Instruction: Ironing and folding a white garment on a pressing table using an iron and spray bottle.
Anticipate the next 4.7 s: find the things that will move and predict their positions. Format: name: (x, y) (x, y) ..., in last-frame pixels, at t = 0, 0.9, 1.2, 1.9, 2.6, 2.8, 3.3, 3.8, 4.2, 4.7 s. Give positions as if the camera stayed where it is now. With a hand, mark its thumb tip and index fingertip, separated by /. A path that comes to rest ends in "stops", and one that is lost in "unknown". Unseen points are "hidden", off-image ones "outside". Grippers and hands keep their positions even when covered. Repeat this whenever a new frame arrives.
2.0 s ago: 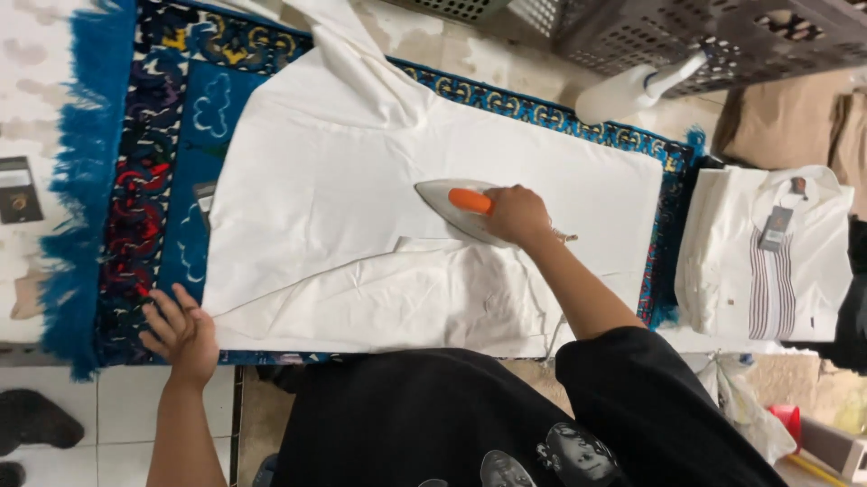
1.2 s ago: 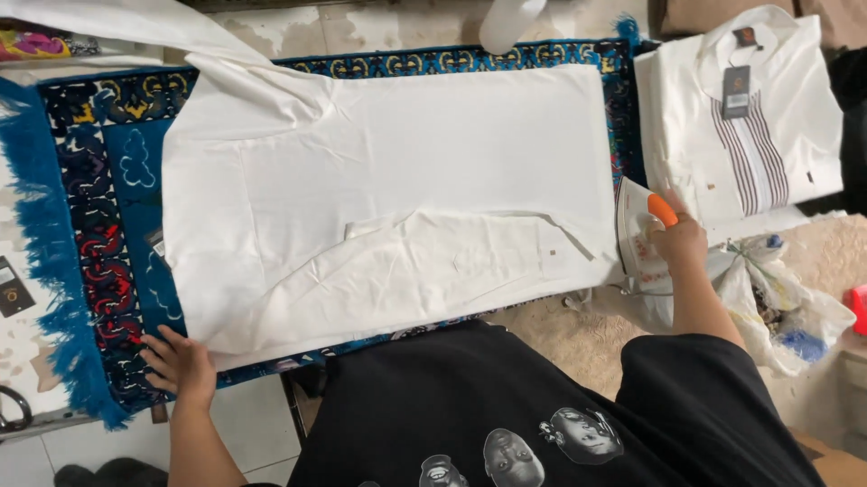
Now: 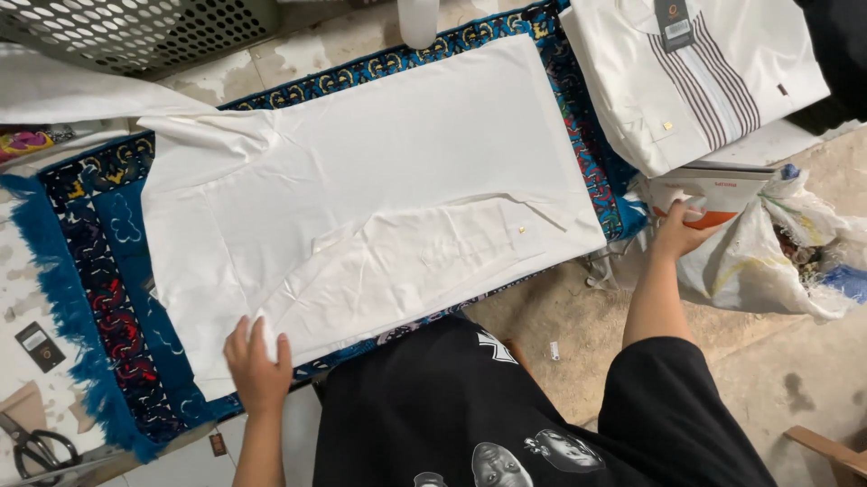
white long-sleeved garment: (368, 210) (359, 218) (346, 213) (356, 206) (373, 255) (372, 265) (375, 265) (387, 260) (384, 257) (395, 258)
left hand: (281, 337)/(262, 319) (293, 306)/(279, 290) (228, 225)/(206, 211) (175, 151)/(168, 161) (223, 333)/(218, 329) (218, 351)/(205, 343) (237, 331)/(248, 352) (199, 318)/(195, 310) (209, 350)/(211, 340) (220, 221)/(212, 220)
right hand: (693, 208)/(736, 217) (539, 203)/(539, 191) (502, 138)/(498, 118) (504, 80)/(498, 47) (573, 148)/(558, 141) (587, 164)/(573, 158) (594, 211)/(581, 200) (549, 227)/(535, 221) (542, 240)/(535, 237) (536, 225)/(546, 228)

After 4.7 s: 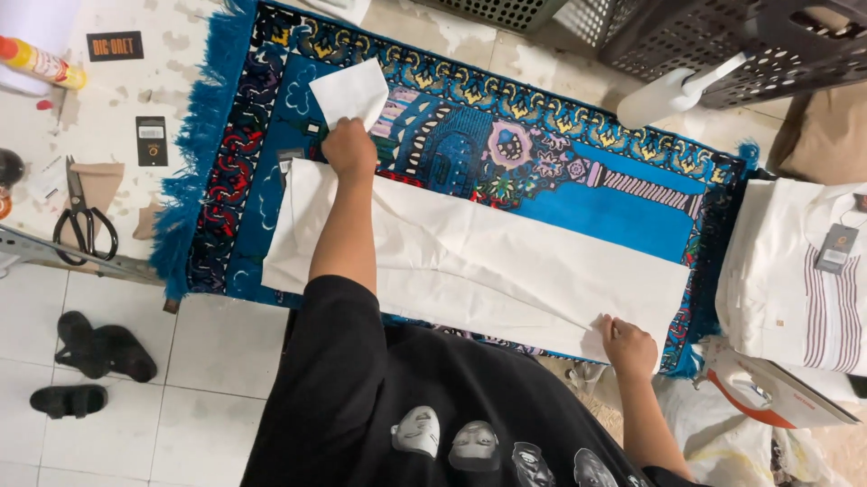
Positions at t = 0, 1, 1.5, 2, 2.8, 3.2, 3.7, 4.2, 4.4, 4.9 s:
left hand: (363, 137)/(358, 131) (292, 180)/(290, 180) (301, 158)/(294, 149) (307, 158)/(286, 146) (338, 177)/(315, 150) (473, 237)/(475, 206) (482, 246)/(485, 215) (487, 259)/(496, 230) (491, 297)/(505, 275) (469, 296)/(480, 284)
right hand: (608, 317)/(612, 324) (615, 271)/(640, 251) (611, 270)/(633, 256) (639, 275)/(669, 270) (636, 274)/(657, 262) (520, 276)/(537, 246) (602, 321)/(627, 307) (627, 301)/(661, 288) (631, 292)/(654, 279) (624, 319)/(659, 300)

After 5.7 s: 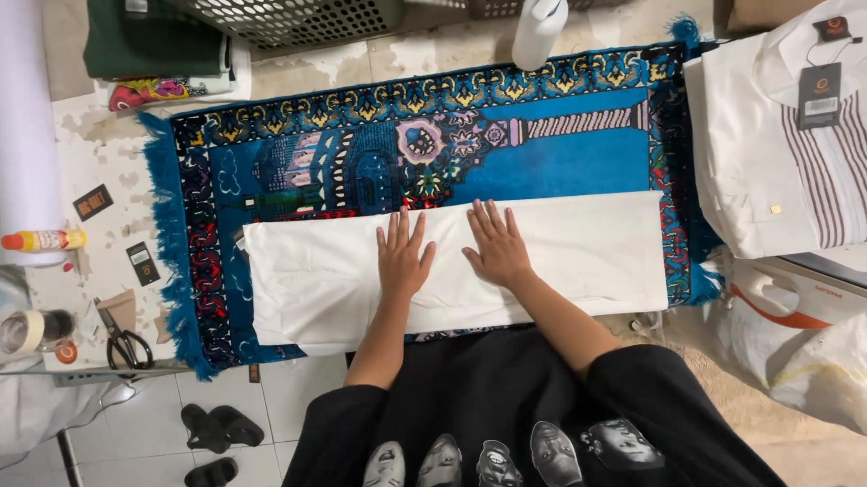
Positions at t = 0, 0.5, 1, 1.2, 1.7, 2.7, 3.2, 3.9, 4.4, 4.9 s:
white spray bottle: (539, 32) (539, 32) (539, 32) (539, 32) (541, 61) (615, 326) (474, 342) (363, 352) (487, 381) (575, 381)
left hand: (432, 243)/(423, 214) (303, 226)/(288, 215) (265, 219)/(239, 224) (253, 227)/(222, 233) (336, 322)/(306, 313) (437, 320)/(426, 291) (318, 361)/(296, 345) (300, 356)/(288, 345) (311, 343)/(306, 339) (310, 339)/(304, 337)
right hand: (462, 249)/(468, 214) (601, 217)/(626, 190) (605, 207)/(644, 189) (571, 153)/(622, 119) (541, 53)/(558, 22) (615, 297)/(618, 287) (453, 317)/(456, 306) (329, 338)/(334, 330) (467, 367)/(471, 357) (585, 346)/(593, 345)

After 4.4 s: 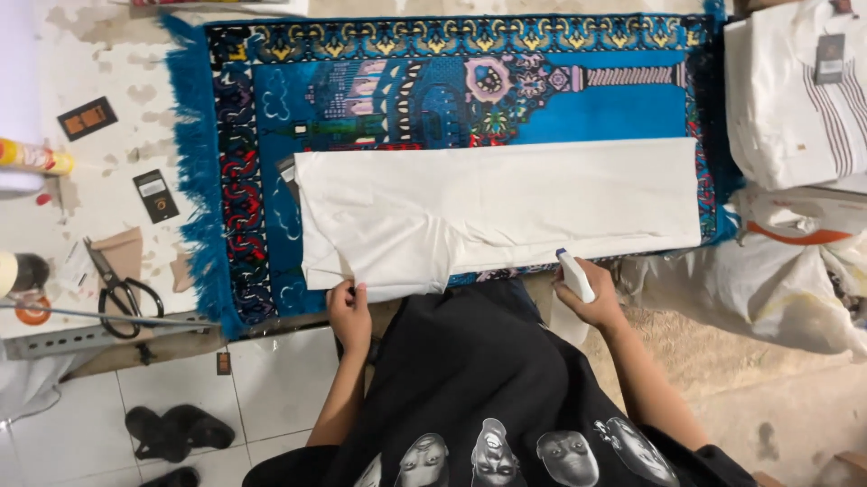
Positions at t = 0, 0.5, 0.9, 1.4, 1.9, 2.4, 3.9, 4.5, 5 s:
iron with orange handle: (799, 216) (799, 216) (799, 216) (799, 216) (799, 216) (809, 220) (480, 181) (509, 164) (477, 185)
white spray bottle: (570, 300) (649, 296) (642, 275) (670, 99) (663, 63) stops
left hand: (361, 286)/(352, 283) (357, 283)/(347, 283) (367, 297)/(348, 286) (417, 354)/(404, 342) (455, 331)/(444, 320) (489, 251)/(463, 230) (456, 229)/(436, 197) (449, 231)/(427, 197) (449, 232)/(426, 197)
right hand: (552, 287)/(555, 278) (663, 259)/(668, 259) (633, 253)/(632, 252) (672, 90)/(711, 57) (670, 97)/(741, 61) (763, 219)/(790, 219) (484, 173)/(488, 170) (505, 150)/(519, 161) (469, 181)/(483, 187)

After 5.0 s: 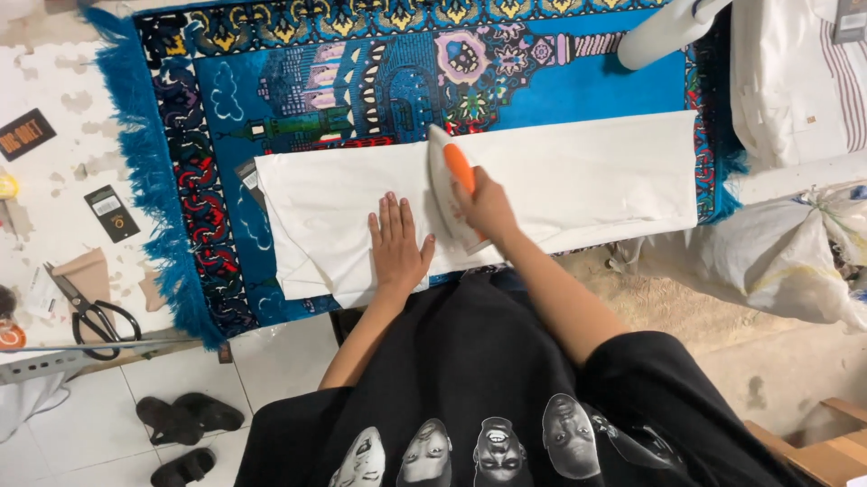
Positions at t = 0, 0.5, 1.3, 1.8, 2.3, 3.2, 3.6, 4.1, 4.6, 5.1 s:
iron with orange handle: (457, 189) (592, 152) (467, 210) (476, 206) (595, 151) (589, 149) (686, 150) (561, 185) (633, 180) (643, 169)
left hand: (431, 236)/(404, 200) (431, 236)/(404, 199) (416, 260)/(414, 271) (425, 259)/(419, 264) (418, 263)/(415, 268) (479, 231)/(451, 193) (480, 230)/(453, 192) (475, 235)/(445, 197) (476, 236)/(450, 197) (480, 236)/(454, 197)
right hand: (448, 184)/(464, 187) (605, 129)/(614, 147) (457, 214)/(471, 212) (480, 213)/(481, 199) (597, 148)/(602, 141) (576, 157)/(575, 151) (685, 154)/(685, 140) (546, 201)/(547, 193) (610, 194)/(611, 187) (627, 179)/(628, 167)

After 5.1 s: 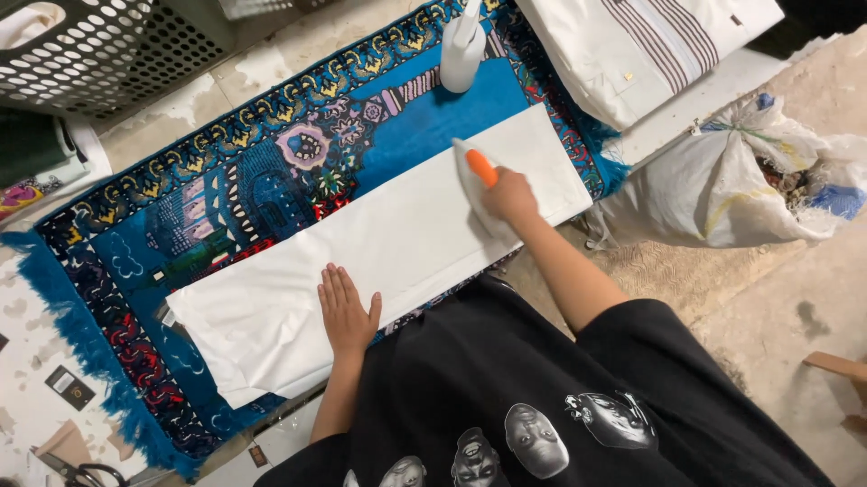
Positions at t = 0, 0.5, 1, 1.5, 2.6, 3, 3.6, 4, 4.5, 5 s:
iron with orange handle: (484, 187) (550, 185) (538, 183) (559, 148) (493, 147) (375, 206) (231, 274) (239, 277) (323, 257) (378, 274)
left hand: (378, 294)/(340, 268) (378, 294)/(343, 269) (377, 294)/(342, 268) (379, 293)/(343, 267) (237, 285)/(197, 286) (209, 286)/(193, 297) (156, 299)/(140, 302) (250, 380)/(247, 388) (272, 377)/(275, 386) (284, 370)/(287, 379)
right hand: (489, 195)/(492, 181) (550, 182)/(558, 175) (539, 182)/(543, 176) (567, 148)/(567, 139) (504, 157)/(506, 138) (389, 208)/(386, 196) (244, 273)/(243, 262) (248, 277)/(251, 264) (331, 266)/(339, 248) (391, 277)/(396, 263)

